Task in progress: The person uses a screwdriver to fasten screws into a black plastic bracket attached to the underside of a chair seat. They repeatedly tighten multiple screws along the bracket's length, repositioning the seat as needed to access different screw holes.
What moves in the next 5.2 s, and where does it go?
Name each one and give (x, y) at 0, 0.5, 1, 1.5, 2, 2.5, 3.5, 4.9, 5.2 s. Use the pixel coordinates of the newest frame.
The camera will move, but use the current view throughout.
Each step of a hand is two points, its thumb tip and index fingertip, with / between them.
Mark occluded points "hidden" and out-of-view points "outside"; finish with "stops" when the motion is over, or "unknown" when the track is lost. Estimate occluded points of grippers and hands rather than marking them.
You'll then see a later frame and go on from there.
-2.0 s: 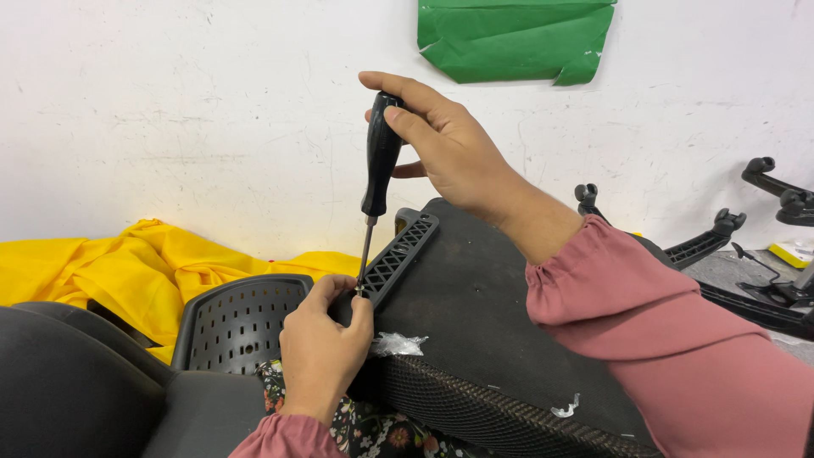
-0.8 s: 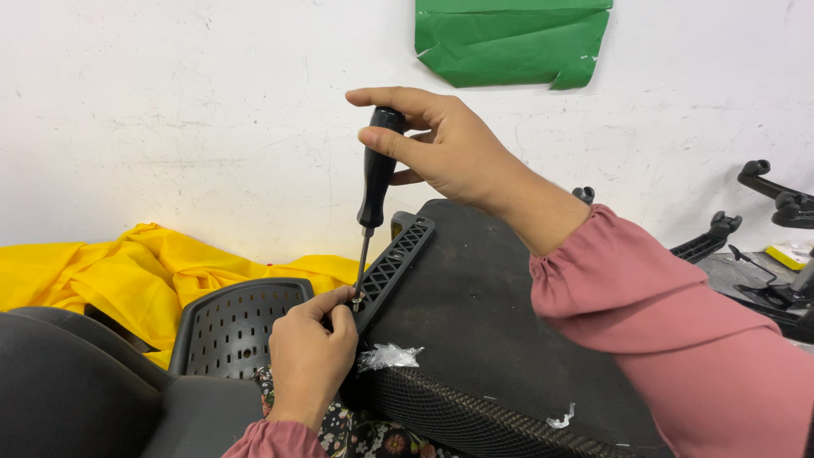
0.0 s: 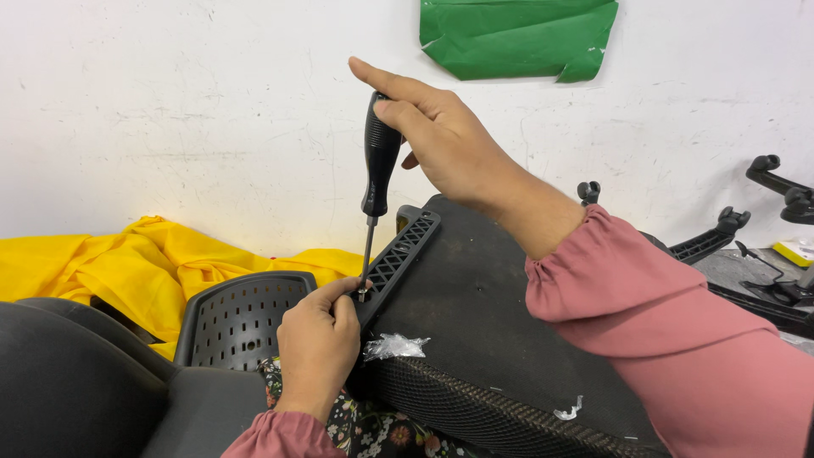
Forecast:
left hand: (340, 296)/(359, 281) (340, 296)/(360, 282) (340, 296)/(354, 282) (340, 295)/(351, 283) (346, 298)/(363, 285) (370, 295)/(360, 281) (370, 303)/(372, 285) stops
right hand: (375, 111)/(350, 65) (365, 116)/(349, 73) (367, 118)/(350, 78) (370, 128)/(353, 78) (362, 136)/(349, 76) (359, 126)/(348, 81) (371, 125)/(345, 87) (364, 116)/(342, 83) (348, 139)/(335, 100)

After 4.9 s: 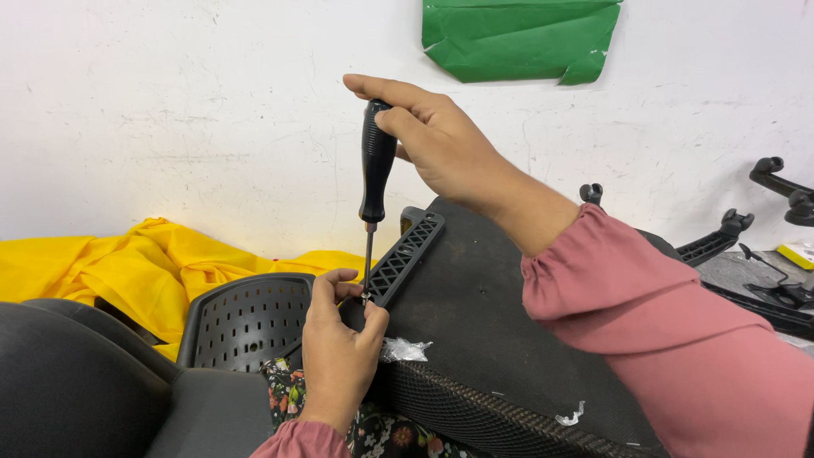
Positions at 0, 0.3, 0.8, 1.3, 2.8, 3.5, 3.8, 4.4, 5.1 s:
left hand: (372, 303)/(347, 277) (373, 302)/(350, 287) (371, 302)/(349, 288) (371, 305)/(348, 278) (373, 305)/(367, 285) stops
right hand: (365, 116)/(342, 84) (349, 139)/(335, 100) (354, 133)/(340, 101) (354, 144)/(337, 105) (369, 118)/(357, 59) (340, 139)/(329, 112) (360, 114)/(343, 84) (369, 119)/(343, 78) (361, 127)/(343, 104)

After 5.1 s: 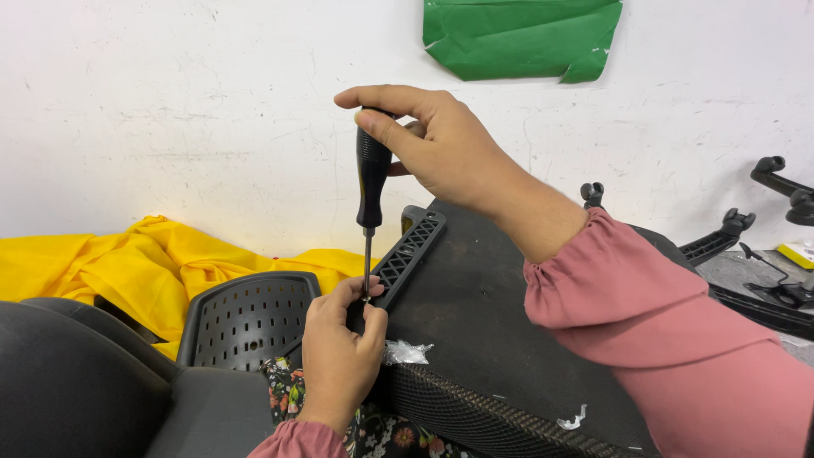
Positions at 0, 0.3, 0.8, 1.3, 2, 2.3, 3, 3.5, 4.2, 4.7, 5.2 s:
right hand: (361, 126)/(343, 103) (397, 100)/(362, 94) (340, 136)/(342, 99) (349, 132)/(347, 108) (345, 129)/(348, 78) (365, 115)/(349, 83) (357, 127)/(345, 92) (369, 129)/(346, 91) (375, 128)/(361, 90) (376, 131)/(353, 98) (366, 129)/(360, 82)

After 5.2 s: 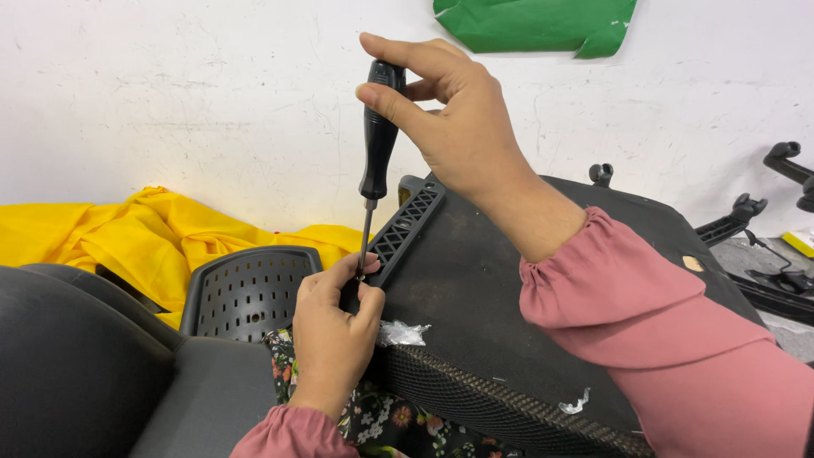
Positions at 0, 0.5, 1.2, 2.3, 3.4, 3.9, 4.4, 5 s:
left hand: (368, 287)/(369, 261) (368, 288)/(371, 263) (369, 286)/(371, 264) (372, 288)/(374, 261) (372, 289)/(362, 253) (371, 289)/(350, 255) (371, 288)/(366, 267) (369, 290)/(367, 266)
right hand: (366, 98)/(361, 43) (358, 96)/(351, 22) (354, 101)/(342, 49) (371, 91)/(356, 52) (380, 97)/(372, 50) (353, 98)/(339, 54) (358, 101)/(347, 54) (364, 96)/(354, 59)

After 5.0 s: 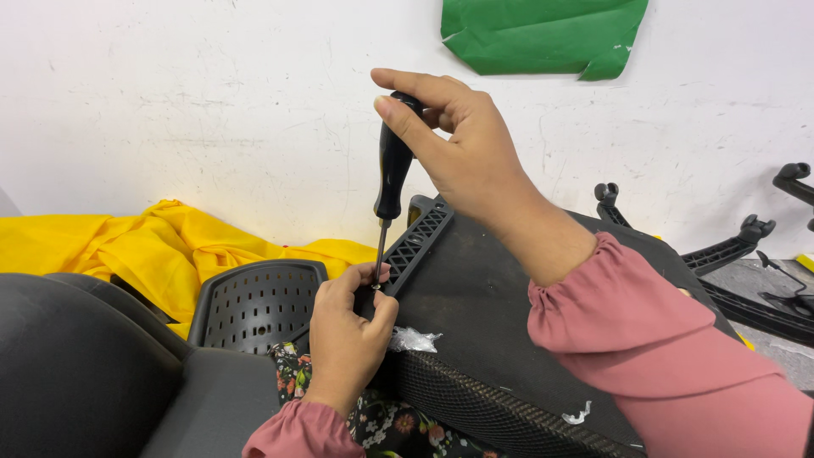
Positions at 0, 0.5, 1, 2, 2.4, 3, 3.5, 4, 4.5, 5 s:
left hand: (382, 296)/(380, 273) (382, 297)/(382, 271) (382, 295)/(382, 270) (383, 296)/(381, 271) (384, 299)/(381, 271) (385, 296)/(382, 271) (385, 297)/(383, 271) (385, 296)/(382, 271) (381, 295)/(381, 272) (410, 208)/(370, 176)
right hand: (385, 113)/(376, 79) (391, 119)/(392, 79) (388, 129)/(385, 80) (391, 126)/(413, 70) (399, 106)/(383, 71) (378, 113)/(357, 73) (376, 110)/(352, 76) (385, 99)/(380, 88) (420, 91)/(391, 74) (397, 91)/(386, 81)

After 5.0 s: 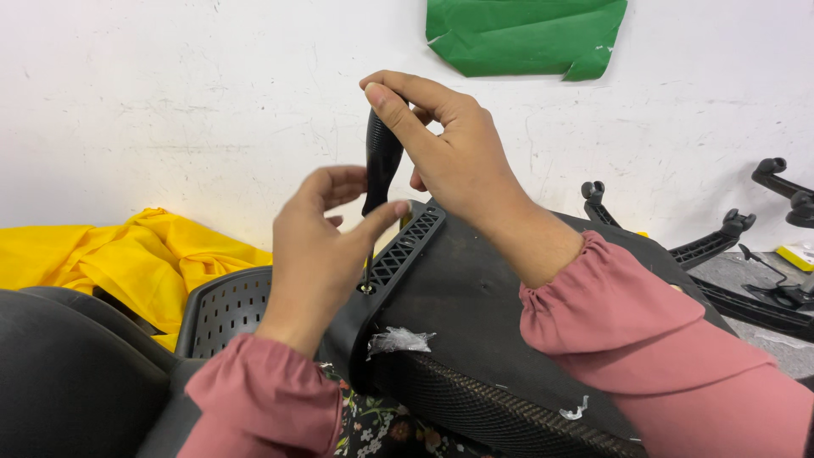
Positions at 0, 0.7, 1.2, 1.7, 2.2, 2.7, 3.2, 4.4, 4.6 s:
black-handled screwdriver: (378, 190) (389, 189) (391, 190) (398, 187) (395, 188) (383, 184) (382, 184) (369, 193) (371, 193)
small metal screw: (365, 289) (365, 289) (365, 289) (365, 289) (375, 301) (377, 287) hidden (371, 297) (368, 299)
left hand: (399, 212)/(358, 182) (390, 161)/(401, 166) (393, 146)/(416, 174) (332, 265)/(335, 289) (312, 309)/(308, 327) (344, 262)/(356, 261) (378, 272)/(370, 273) (378, 260)/(374, 270) (371, 257)/(375, 266)
right hand: (381, 98)/(370, 87) (389, 110)/(379, 84) (388, 112)/(377, 70) (400, 104)/(376, 68) (392, 124)/(381, 82) (360, 140)/(353, 76) (353, 130)/(346, 74) (353, 128)/(339, 79) (356, 130)/(349, 85)

